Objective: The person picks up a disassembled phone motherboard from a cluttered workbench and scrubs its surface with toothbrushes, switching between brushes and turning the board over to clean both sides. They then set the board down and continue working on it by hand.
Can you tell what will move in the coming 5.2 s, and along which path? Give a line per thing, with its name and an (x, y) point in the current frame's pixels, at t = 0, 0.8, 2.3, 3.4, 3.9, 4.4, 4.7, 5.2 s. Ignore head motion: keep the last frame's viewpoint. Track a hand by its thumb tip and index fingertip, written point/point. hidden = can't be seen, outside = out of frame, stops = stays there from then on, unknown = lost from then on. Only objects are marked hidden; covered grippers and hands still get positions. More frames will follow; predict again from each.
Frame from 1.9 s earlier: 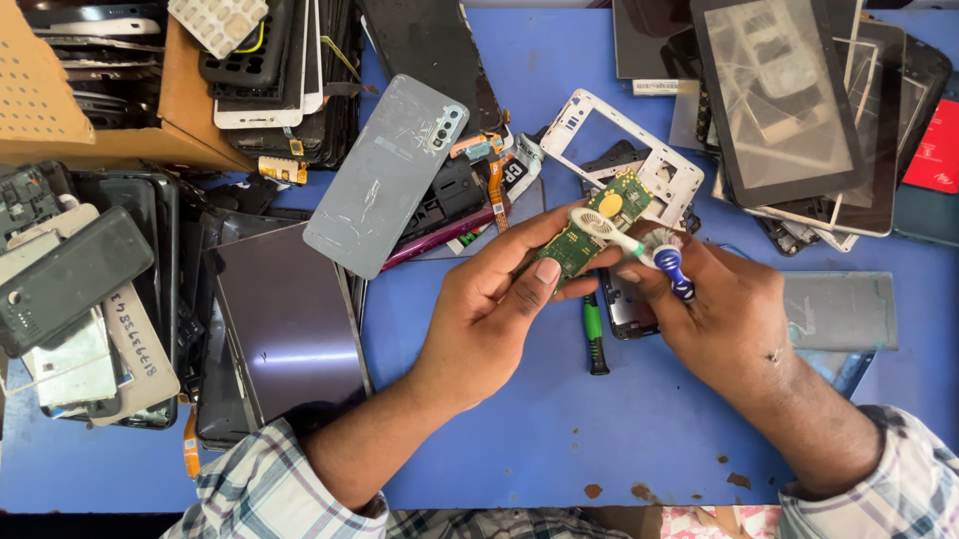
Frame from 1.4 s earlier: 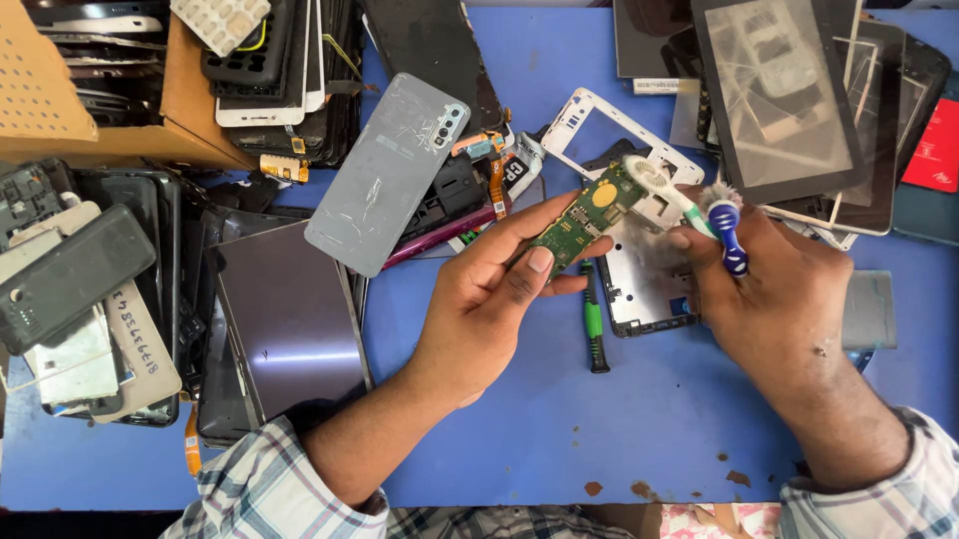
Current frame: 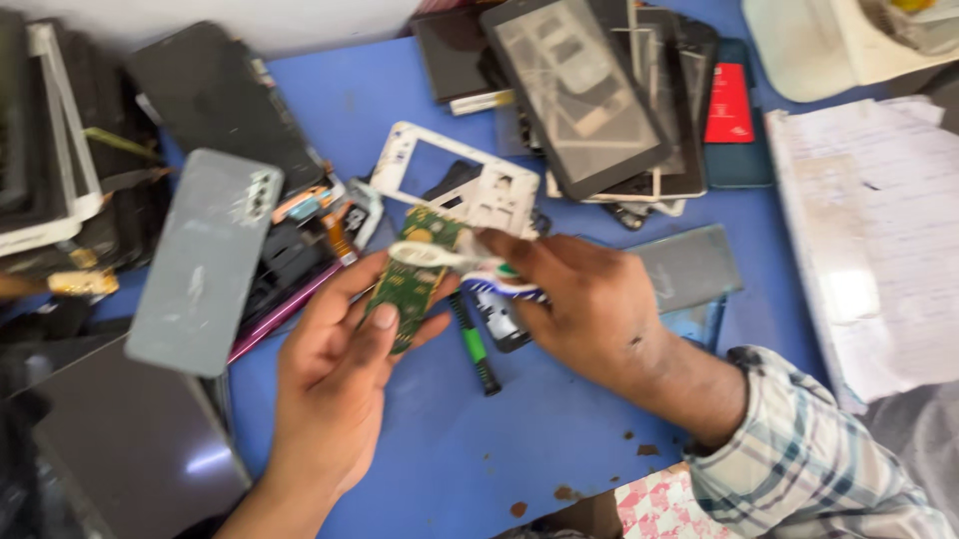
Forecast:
green phone motherboard: (411, 280) (379, 281) (398, 286) (408, 242) (394, 312) (395, 271) (427, 264) (424, 258)
white and green toothbrush: (477, 265) (455, 274) (437, 304) (485, 257) (471, 296) (486, 261) (494, 261) (495, 241)
blue and white toothbrush: (506, 287) (487, 302) (448, 348) (518, 283) (501, 321) (520, 284) (526, 286) (533, 267)
left hand: (389, 311)/(400, 255) (362, 310)/(367, 264) (363, 320)/(372, 277) (377, 293)/(389, 233) (370, 287)/(405, 257) (359, 277)/(374, 213) (392, 293)/(400, 247) (406, 303)/(394, 268)
right hand: (521, 290)/(483, 228) (517, 291)/(482, 238) (508, 319)/(480, 264) (510, 262)/(491, 232) (514, 301)/(475, 264) (522, 275)/(492, 236) (531, 275)/(520, 243) (538, 263)/(514, 226)

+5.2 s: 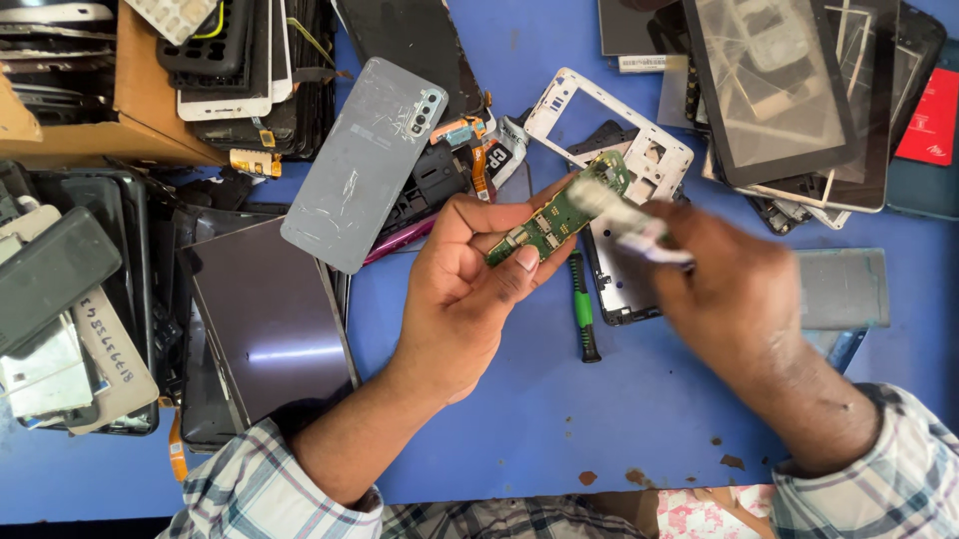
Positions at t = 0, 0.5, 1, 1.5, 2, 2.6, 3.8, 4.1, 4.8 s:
green phone motherboard: (560, 213) (561, 223) (550, 222) (549, 214) (554, 215) (562, 222) (528, 204) (548, 214) (522, 177)
white and green toothbrush: (622, 214) (635, 212) (664, 195) (643, 199) (653, 192) (655, 200) (631, 220) (630, 212) (612, 244)
blue and white toothbrush: (656, 250) (667, 248) (695, 233) (674, 234) (685, 232) (687, 239) (661, 258) (659, 254) (640, 280)
left hand: (531, 254)/(527, 216) (534, 259)/(519, 234) (526, 257)/(530, 207) (519, 247)/(523, 200) (520, 246)/(532, 205) (525, 256)/(538, 219) (499, 235)/(511, 209) (513, 242)/(530, 218) (488, 220)/(492, 161)
right hand: (662, 247)/(649, 203) (671, 242)/(655, 203) (691, 218)/(682, 185) (657, 230)/(668, 197) (653, 219)/(671, 191) (656, 227)/(673, 196) (691, 247)/(633, 177) (680, 250)/(630, 175) (644, 269)/(611, 209)

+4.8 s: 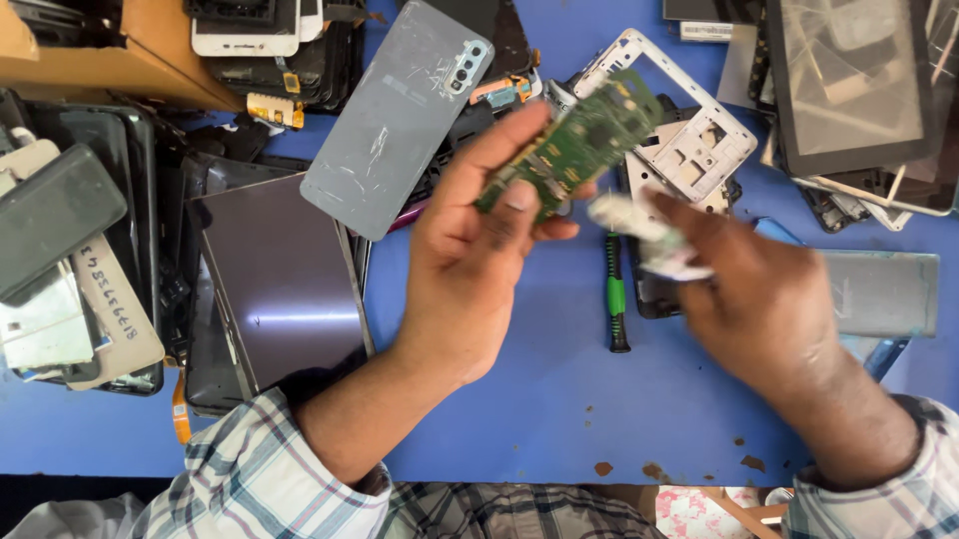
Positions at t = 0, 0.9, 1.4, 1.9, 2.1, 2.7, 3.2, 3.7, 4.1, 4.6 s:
green phone motherboard: (572, 147) (614, 190) (601, 190) (610, 198) (606, 201) (595, 210) (553, 173) (561, 176) (562, 173) (547, 168)
white and green toothbrush: (652, 229) (633, 233) (700, 191) (636, 239) (691, 201) (662, 216) (630, 237) (664, 221) (629, 250) (682, 208)
blue and white toothbrush: (679, 269) (657, 268) (719, 227) (658, 271) (715, 238) (690, 249) (651, 270) (684, 254) (648, 280) (707, 240)
left hand: (532, 192)/(538, 127) (577, 238)/(593, 188) (581, 240)/(586, 198) (609, 262)/(626, 197) (605, 257)/(618, 206) (592, 239)/(616, 205) (548, 192)/(560, 141) (551, 197)/(578, 155) (552, 197)/(569, 127) (540, 187)/(553, 122)
right hand: (683, 258)/(657, 191) (686, 264)/(660, 198) (727, 230)/(708, 161) (687, 267)/(660, 209) (724, 226)/(699, 166) (698, 243)/(678, 182) (683, 263)/(653, 200) (686, 248)/(670, 188) (678, 277)/(646, 216) (725, 239)/(686, 172)

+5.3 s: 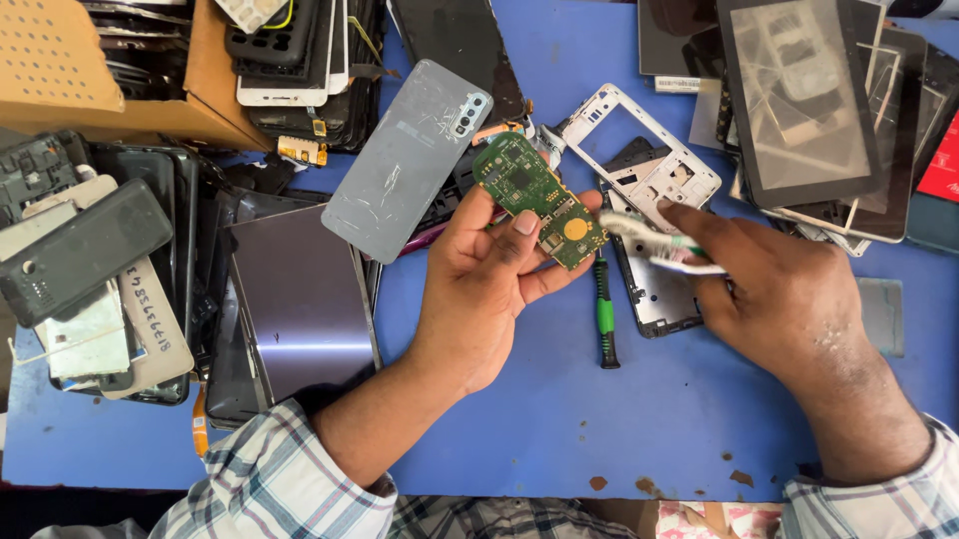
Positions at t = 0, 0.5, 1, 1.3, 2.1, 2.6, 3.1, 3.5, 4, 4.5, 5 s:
green phone motherboard: (539, 201) (567, 219) (583, 253) (573, 258) (589, 262) (600, 260) (583, 272) (564, 266) (579, 280) (547, 267) (537, 249)
white and green toothbrush: (662, 238) (627, 272) (668, 238) (665, 248) (647, 260) (646, 261) (633, 250) (631, 249) (621, 263) (623, 241) (624, 236)
blue and white toothbrush: (691, 266) (649, 296) (695, 266) (694, 277) (677, 288) (673, 290) (656, 278) (652, 274) (644, 288) (649, 274) (644, 264)
left hand: (526, 215)/(544, 165) (557, 240)/(580, 208) (571, 258)/(602, 229) (568, 267)/(588, 216) (579, 270)/(597, 208) (584, 278)/(604, 221) (577, 277)/(591, 238) (563, 270)/(579, 228) (574, 283)/(585, 239) (548, 270)/(555, 228) (538, 253)/(544, 214)
right hand: (710, 268)/(669, 206) (679, 287)/(638, 236) (713, 265)/(679, 209) (706, 260)/(666, 208) (702, 261)/(660, 221) (693, 280)/(654, 220) (689, 276)/(655, 216) (675, 271)/(655, 213) (671, 281)/(647, 219) (664, 269)/(664, 210) (664, 265)/(666, 206)

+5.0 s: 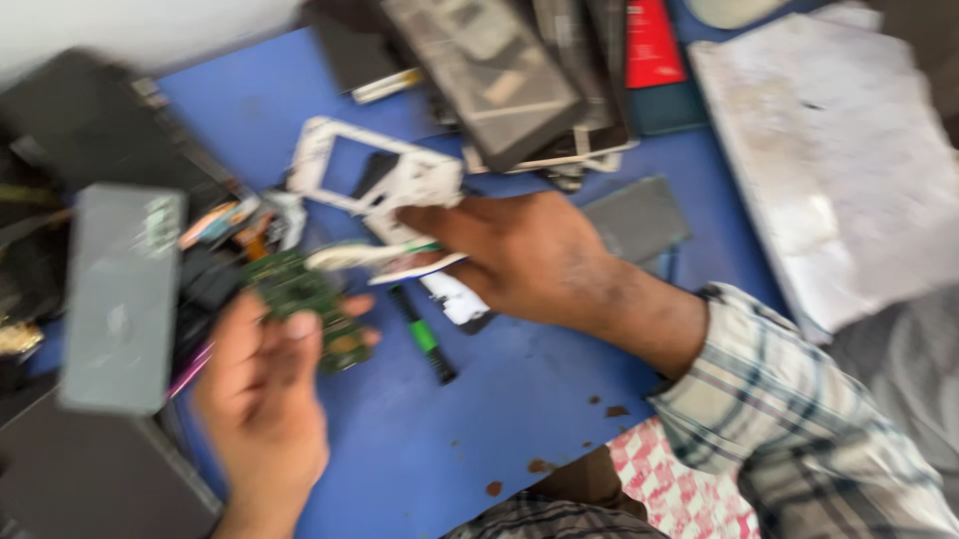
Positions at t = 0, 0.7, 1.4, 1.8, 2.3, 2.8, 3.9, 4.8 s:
green phone motherboard: (307, 308) (355, 301) (361, 294) (378, 290) (370, 292) (323, 301) (339, 322) (341, 325)
white and green toothbrush: (387, 253) (420, 241) (427, 238) (423, 245) (424, 248) (439, 216) (421, 292) (418, 291)
blue and white toothbrush: (420, 269) (453, 249) (464, 249) (462, 254) (464, 259) (479, 227) (452, 299) (453, 297)
left hand: (305, 314)/(301, 270) (351, 310)/(345, 255) (357, 307)/(355, 257) (368, 310)/(356, 253) (367, 313)/(343, 253) (306, 308)/(302, 243) (270, 338)/(350, 267) (262, 352)/(362, 263)
right hand: (445, 258)/(404, 210) (471, 247)/(409, 214) (483, 240)/(419, 209) (479, 242)/(415, 215) (474, 254)/(420, 225) (457, 229)/(430, 197) (462, 292)/(411, 265) (463, 291)/(419, 263)

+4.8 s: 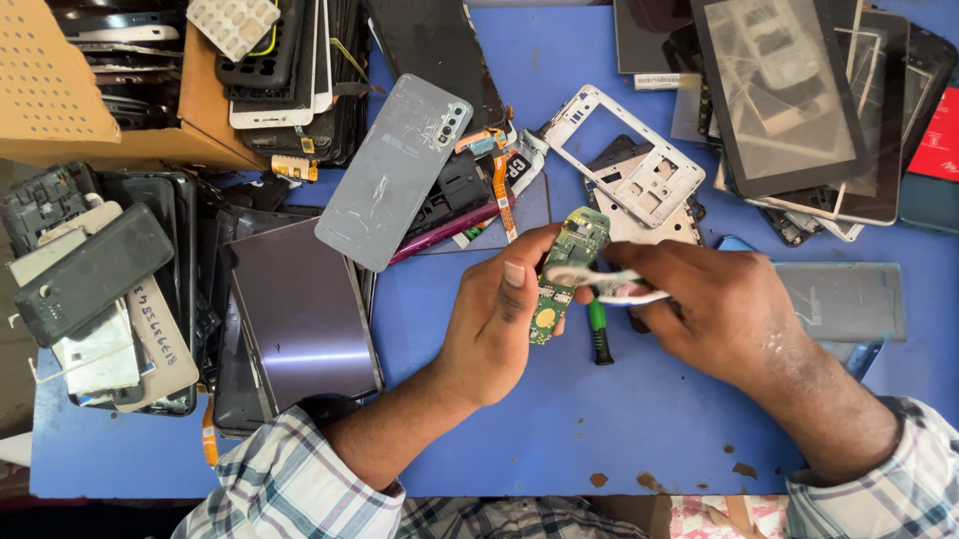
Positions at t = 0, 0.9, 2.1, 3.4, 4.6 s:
green phone motherboard: (565, 274) (583, 265) (593, 275) (594, 288) (580, 255)
white and green toothbrush: (602, 277) (605, 269) (699, 175) (637, 203) (637, 203)
blue and white toothbrush: (635, 296) (638, 287) (716, 202) (714, 253) (635, 250)
left hand: (517, 266)/(587, 230) (579, 291)/(593, 273) (583, 298)/(578, 271) (574, 287)/(566, 277) (571, 279)/(573, 203)
right hand: (645, 295)/(619, 253) (656, 282)/(629, 243) (706, 209)/(712, 135) (707, 234)/(707, 193) (662, 262)/(621, 241)

